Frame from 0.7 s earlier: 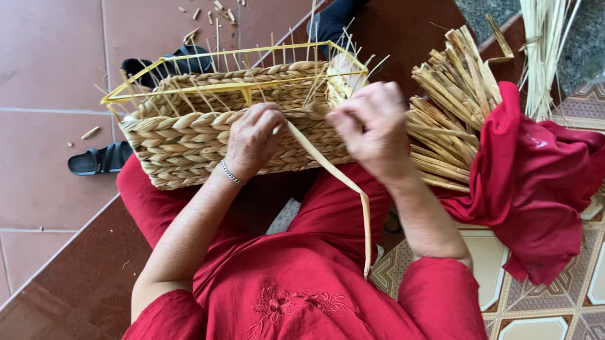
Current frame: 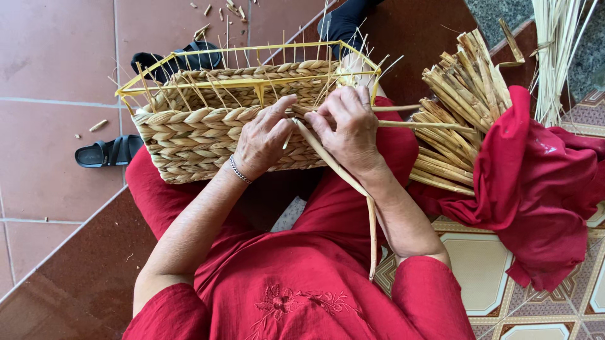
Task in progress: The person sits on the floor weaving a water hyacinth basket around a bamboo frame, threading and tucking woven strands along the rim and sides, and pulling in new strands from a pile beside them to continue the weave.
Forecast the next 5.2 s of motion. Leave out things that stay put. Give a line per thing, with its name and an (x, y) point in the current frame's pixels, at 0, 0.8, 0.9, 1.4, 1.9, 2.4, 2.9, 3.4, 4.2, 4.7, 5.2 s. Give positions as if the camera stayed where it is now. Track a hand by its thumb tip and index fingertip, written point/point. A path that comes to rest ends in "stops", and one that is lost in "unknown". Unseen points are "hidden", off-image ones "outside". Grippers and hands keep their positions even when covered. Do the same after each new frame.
long pale water hyacinth strand: (354, 184) (412, 149) (419, 93) (309, 75) (339, 40) (354, 43) (423, 54) (416, 107) (399, 110) (421, 110) (423, 118)
thin tan water hyacinth strand: (402, 124) (412, 130) (403, 141) (398, 149) (395, 146) (397, 147) (404, 148) (409, 152) (414, 147) (422, 131) (341, 129)
short tan water hyacinth strand: (383, 109) (389, 110) (388, 132) (377, 138) (373, 132) (376, 131) (329, 114) (332, 129) (341, 127) (336, 125) (346, 161)
left hand: (291, 129)/(290, 125) (298, 103)/(298, 87) (301, 110)/(306, 101) (299, 105)/(296, 98) (301, 103)/(294, 93) (309, 120)/(296, 93) (307, 114)/(313, 92) (303, 112)/(302, 107) (309, 100)/(310, 90) (319, 130)/(325, 109) (315, 119)/(319, 111)
right hand: (307, 115)/(322, 116) (316, 125)/(325, 115) (319, 111)/(327, 105) (311, 102)/(317, 101) (311, 111)/(314, 109) (312, 126)/(312, 122) (327, 110)/(334, 98) (322, 106)/(344, 103) (344, 132)/(351, 126) (339, 109)/(349, 104) (348, 101)/(360, 95)

